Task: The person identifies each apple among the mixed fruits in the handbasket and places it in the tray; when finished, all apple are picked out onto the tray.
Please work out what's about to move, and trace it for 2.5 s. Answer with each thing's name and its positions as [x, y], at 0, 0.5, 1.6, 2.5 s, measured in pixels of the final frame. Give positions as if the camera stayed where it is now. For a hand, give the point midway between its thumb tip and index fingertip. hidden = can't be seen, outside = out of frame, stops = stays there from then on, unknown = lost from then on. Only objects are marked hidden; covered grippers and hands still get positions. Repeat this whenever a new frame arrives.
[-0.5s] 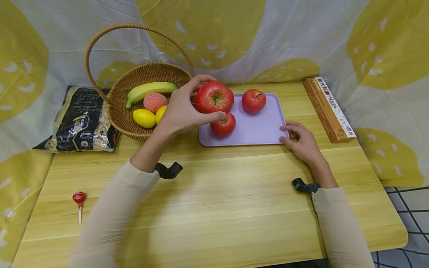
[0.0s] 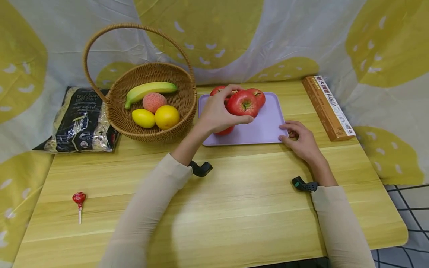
red apple: [243, 105] [259, 112] [256, 120] [253, 122]
left hand: [245, 104] [258, 110] [252, 116] [235, 118]

